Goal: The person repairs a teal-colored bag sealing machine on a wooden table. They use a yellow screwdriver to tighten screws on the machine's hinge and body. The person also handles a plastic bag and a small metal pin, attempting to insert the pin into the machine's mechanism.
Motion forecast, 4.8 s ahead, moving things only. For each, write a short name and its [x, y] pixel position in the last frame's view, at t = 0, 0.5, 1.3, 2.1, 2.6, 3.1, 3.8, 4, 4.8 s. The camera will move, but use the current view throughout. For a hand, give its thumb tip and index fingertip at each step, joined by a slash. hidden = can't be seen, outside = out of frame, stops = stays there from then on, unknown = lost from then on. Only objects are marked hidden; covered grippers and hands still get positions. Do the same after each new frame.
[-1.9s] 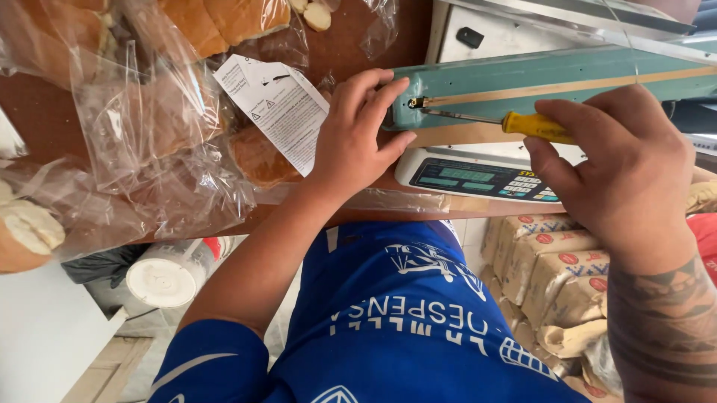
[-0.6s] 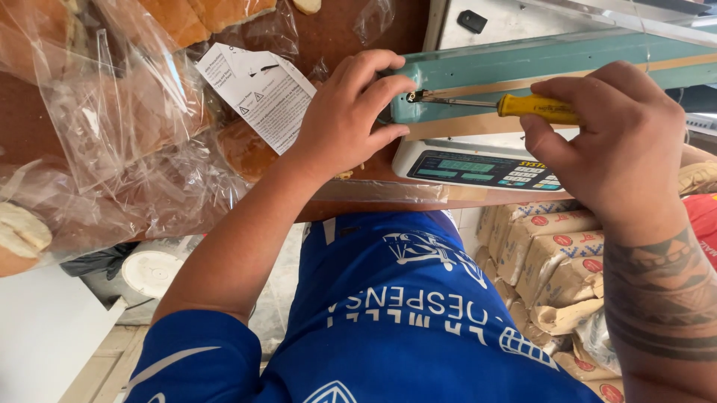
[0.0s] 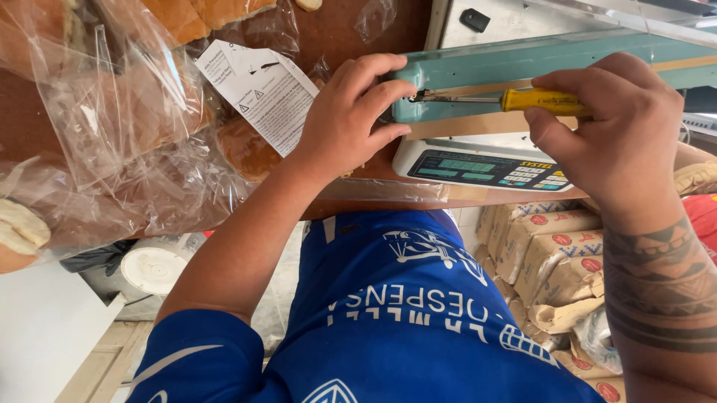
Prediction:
yellow-handled screwdriver: [513, 100] [512, 100] [519, 102] [536, 161] [484, 209] [602, 207] [594, 160] [595, 160] [584, 176]
left hand: [408, 124]/[407, 89] [414, 125]/[405, 60] [416, 125]/[399, 55] [406, 87]/[404, 86] [382, 175]/[378, 175] [446, 222]/[440, 218] [528, 233]/[523, 227] [528, 236]/[523, 230] [555, 250]/[547, 241]
right hand: [535, 108]/[541, 81] [534, 107]/[540, 81] [539, 112]/[550, 83] [558, 174]/[563, 161] [500, 229]/[511, 212] [607, 228]/[606, 223] [603, 192]/[618, 184] [606, 187]/[617, 177] [645, 154]/[658, 146]

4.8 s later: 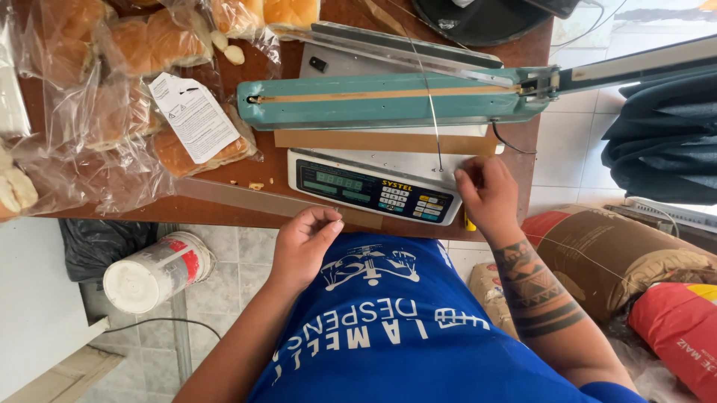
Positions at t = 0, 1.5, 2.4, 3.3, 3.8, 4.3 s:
thin metal heating wire: [429, 96] [260, 155] [356, 124] [265, 116] [257, 99] [320, 99]
left hand: [339, 224]/[338, 217] [194, 183]/[220, 137] [227, 141]/[233, 131] [238, 107]/[246, 106] [155, 91]/[160, 83] [181, 106]/[193, 103]
right hand: [461, 171]/[471, 164] [360, 192]/[364, 204] [460, 109]/[465, 112] [251, 111]/[246, 73] [274, 95]/[285, 85] [313, 103]/[314, 115]

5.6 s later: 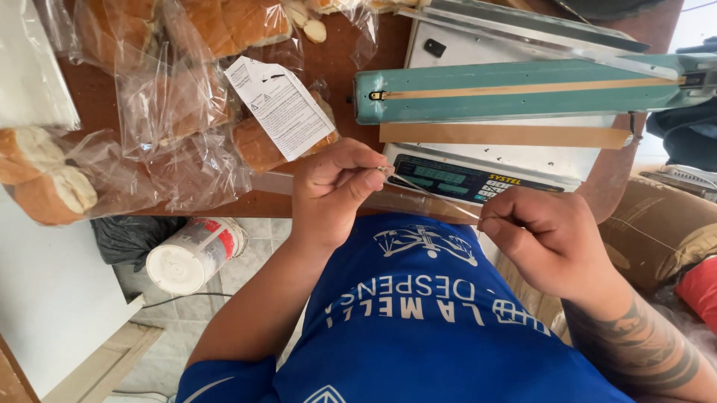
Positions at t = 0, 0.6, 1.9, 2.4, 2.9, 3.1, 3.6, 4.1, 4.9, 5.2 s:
thin metal heating wire: [454, 205] [450, 206] [451, 200] [451, 199] [442, 202] [432, 213] [418, 208] [403, 216] [440, 228] [455, 238]
left hand: [381, 174]/[380, 165] [381, 174]/[380, 168] [390, 190]/[382, 184] [389, 191]/[378, 188] [379, 186]/[387, 179] [376, 189]/[381, 186] [361, 181]/[366, 177] [335, 157]/[344, 150] [420, 210]/[426, 205] [450, 232]/[455, 227]
right hand: [490, 218]/[488, 231] [492, 219]/[489, 229] [486, 192]/[492, 199] [475, 191]/[488, 191] [459, 206]/[466, 201] [442, 227]/[451, 214] [445, 219]/[448, 220] [445, 266]/[450, 260] [442, 249]/[437, 236] [454, 243]/[451, 241]

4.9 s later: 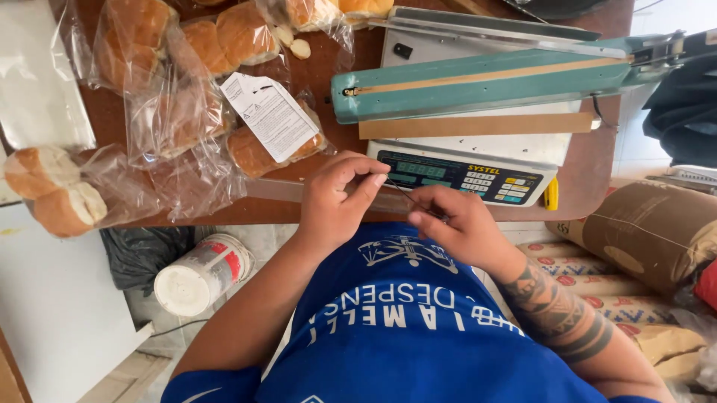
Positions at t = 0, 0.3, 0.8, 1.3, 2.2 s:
thin metal heating wire: [406, 194] [420, 202] [415, 197] hidden hidden
left hand: [382, 173]/[387, 168] [413, 194]/[417, 188] [411, 194]/[411, 183] [400, 190]/[401, 186] [241, 201]/[243, 184]
right hand: [412, 218]/[408, 207] [420, 208]/[418, 207] [418, 205]/[416, 205] [413, 223]/[414, 212] [569, 183]/[580, 179]

